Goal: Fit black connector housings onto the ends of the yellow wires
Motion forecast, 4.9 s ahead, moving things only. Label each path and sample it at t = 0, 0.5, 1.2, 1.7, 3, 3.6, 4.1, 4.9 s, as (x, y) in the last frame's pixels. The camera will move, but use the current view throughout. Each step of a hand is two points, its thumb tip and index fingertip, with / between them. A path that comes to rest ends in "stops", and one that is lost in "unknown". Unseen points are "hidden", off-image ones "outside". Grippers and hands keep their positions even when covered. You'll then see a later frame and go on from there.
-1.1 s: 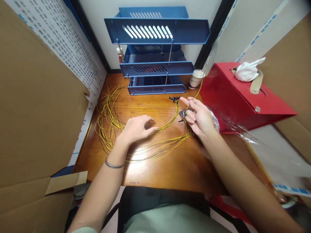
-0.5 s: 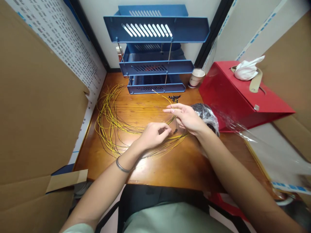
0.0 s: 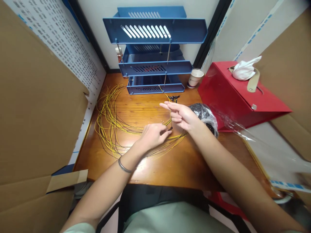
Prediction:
single yellow wire: (170, 111) (163, 120) (180, 110) (192, 106) (191, 106) (185, 107) (181, 109) (185, 108)
left hand: (171, 132)/(165, 136) (165, 127)/(162, 133) (163, 129)/(160, 131) (155, 126)/(155, 126) (133, 115)/(127, 115) (150, 123)/(150, 122) (159, 129)/(157, 130) (120, 116)/(112, 108)
right hand: (168, 105)/(167, 104) (162, 125)/(164, 128) (178, 113)/(177, 117) (189, 107)/(187, 112) (192, 109)/(187, 113) (186, 111)/(182, 114) (182, 112)/(179, 115) (186, 111)/(182, 115)

